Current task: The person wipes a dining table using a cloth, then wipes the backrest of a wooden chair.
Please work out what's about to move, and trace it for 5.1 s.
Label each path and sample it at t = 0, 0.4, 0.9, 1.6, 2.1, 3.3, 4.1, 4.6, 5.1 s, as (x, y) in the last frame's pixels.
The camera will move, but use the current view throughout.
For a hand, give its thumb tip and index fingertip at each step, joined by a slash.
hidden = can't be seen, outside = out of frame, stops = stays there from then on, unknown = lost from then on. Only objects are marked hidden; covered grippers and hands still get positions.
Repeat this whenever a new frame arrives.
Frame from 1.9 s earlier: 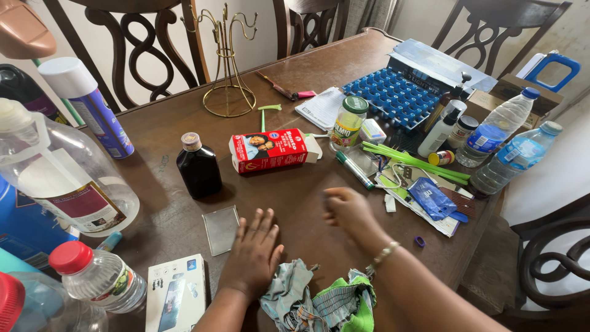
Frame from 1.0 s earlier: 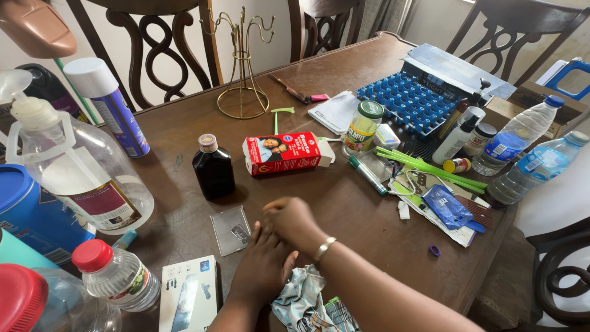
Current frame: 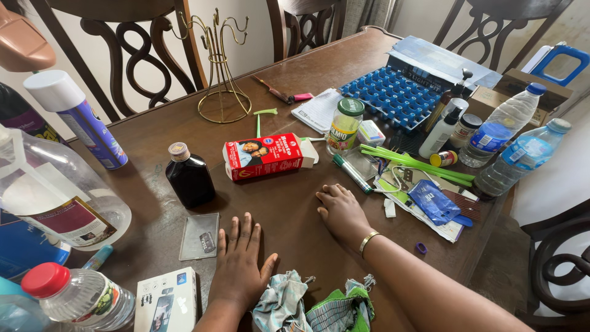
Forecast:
grey and green cloth: (312, 305) (312, 305) (312, 305) (312, 305) (312, 305) (299, 322) outside (334, 297) (326, 315)
green-capped marker: (352, 172) (352, 172) (347, 169) (343, 203) (316, 233) (365, 237) stops
clear rectangular plastic cover: (360, 163) (360, 163) (360, 163) (351, 183) (308, 207) (272, 225) (288, 248) (181, 276) (164, 299)
left hand: (275, 255)/(256, 222) (275, 254)/(256, 220) (274, 253)/(254, 221) (274, 253)/(255, 221) (275, 201)/(290, 207) (275, 222)/(276, 221) (298, 232)/(293, 250) (165, 245)/(175, 232) (177, 253)/(178, 250)
right hand: (320, 210)/(319, 193) (329, 212)/(330, 211) (350, 197)/(352, 181) (358, 210)/(361, 199) (340, 241)/(335, 226) outside (310, 275)/(314, 268) (340, 250)/(343, 253) (321, 290)/(330, 282)

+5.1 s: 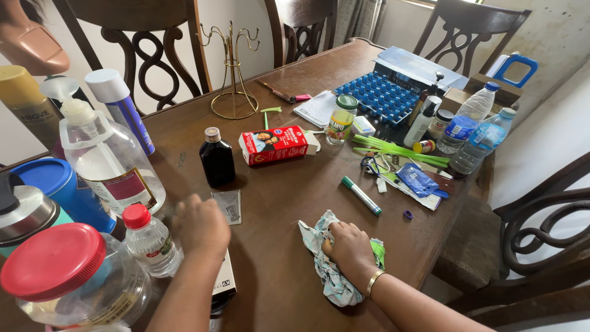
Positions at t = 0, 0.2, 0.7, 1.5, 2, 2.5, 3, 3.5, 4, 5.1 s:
grey and green cloth: (332, 258) (332, 257) (337, 242) (337, 242) (335, 237) (335, 206) (354, 224) (350, 222) (298, 208) (340, 216)
green-capped marker: (361, 196) (361, 196) (352, 185) (343, 181) (294, 175) (310, 180) (196, 203) (187, 203) stops
left hand: (212, 213)/(212, 212) (289, 217)/(282, 199) (321, 246)/(304, 198) (320, 231)/(301, 196) (302, 175)/(298, 174) (312, 174)/(319, 168) (224, 194)/(226, 193) (262, 208)/(261, 191) (272, 208)/(252, 188) (272, 208)/(250, 194)
right hand: (326, 242)/(334, 236) (326, 242)/(333, 236) (343, 192)/(346, 183) (347, 188)/(351, 172) (318, 251)/(317, 215) (331, 199)/(333, 174) (344, 231)/(343, 209) (343, 221)/(345, 201) (267, 221)/(257, 204) (328, 226)/(315, 213)

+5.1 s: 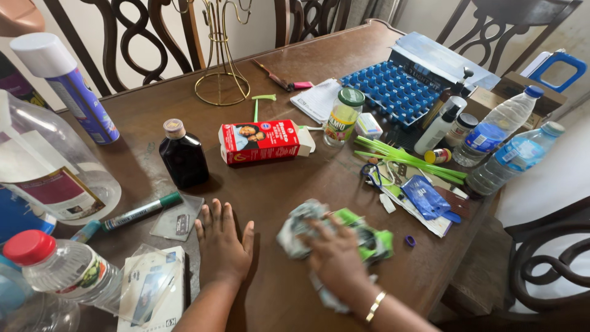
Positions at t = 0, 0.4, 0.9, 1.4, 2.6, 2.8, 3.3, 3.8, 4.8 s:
grey and green cloth: (332, 242) (367, 216) (402, 259) (321, 253) (361, 184) (327, 196) (309, 177) (357, 169) (326, 239)
left hand: (250, 225)/(225, 205) (254, 226)/(224, 206) (256, 228)/(225, 207) (258, 227)/(228, 207) stops
right hand: (316, 255)/(301, 237) (361, 208)/(349, 197) (399, 260)/(382, 244) (285, 306)/(277, 278) (336, 182)/(329, 169) (313, 196)/(304, 180) (282, 185)/(274, 171) (337, 162)/(330, 150) (314, 246)/(301, 230)

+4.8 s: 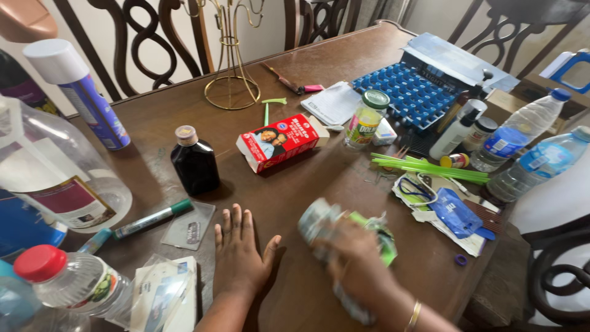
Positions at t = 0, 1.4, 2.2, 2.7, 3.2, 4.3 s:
grey and green cloth: (346, 249) (392, 234) (327, 249) (282, 255) (272, 247) (257, 204)
left hand: (278, 235)/(244, 209) (277, 237)/(242, 210) (277, 237)/(244, 209) (287, 259)/(262, 211) (279, 261)/(290, 228) (281, 203)/(263, 187)
right hand: (334, 257)/(320, 240) (393, 235)/(374, 220) (395, 243)/(386, 228) (317, 242)/(310, 234) (362, 256)/(367, 234) (361, 257)/(366, 234)

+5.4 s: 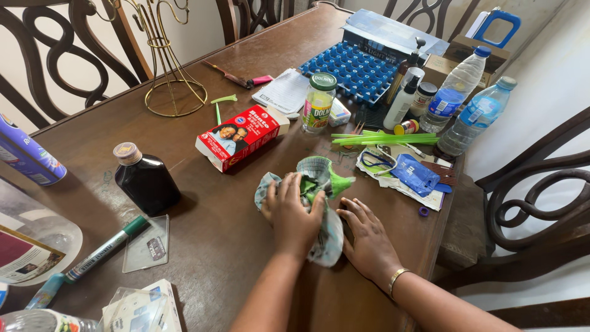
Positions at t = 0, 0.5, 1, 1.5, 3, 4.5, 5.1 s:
grey and green cloth: (306, 205) (314, 212) (314, 212) (314, 212) (317, 173) (269, 204) (291, 169)
left hand: (317, 196)/(298, 174) (258, 246)/(223, 223) (263, 239)/(227, 218) (262, 241)/(226, 219) (259, 239)/(224, 217) stops
right hand: (341, 238)/(340, 212) (345, 238)/(350, 209) (347, 238)/(349, 210) (349, 239)/(349, 210) (317, 197)/(310, 177) (261, 219)/(255, 192) (280, 187)/(275, 163)

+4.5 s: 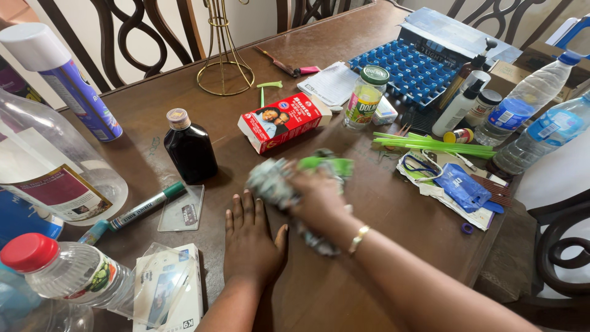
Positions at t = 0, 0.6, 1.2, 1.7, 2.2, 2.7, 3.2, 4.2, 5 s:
grey and green cloth: (300, 194) (327, 163) (283, 195) (327, 163) (327, 207) (361, 183) (339, 218) (358, 229) (339, 231)
right hand: (290, 206)/(288, 179) (313, 179)/(312, 154) (276, 221)/(273, 194) (316, 179)/(311, 152) (328, 215)/(320, 191) (360, 199)/(351, 172) (336, 248)/(320, 214) (357, 258)/(349, 229) (341, 281)/(322, 244)

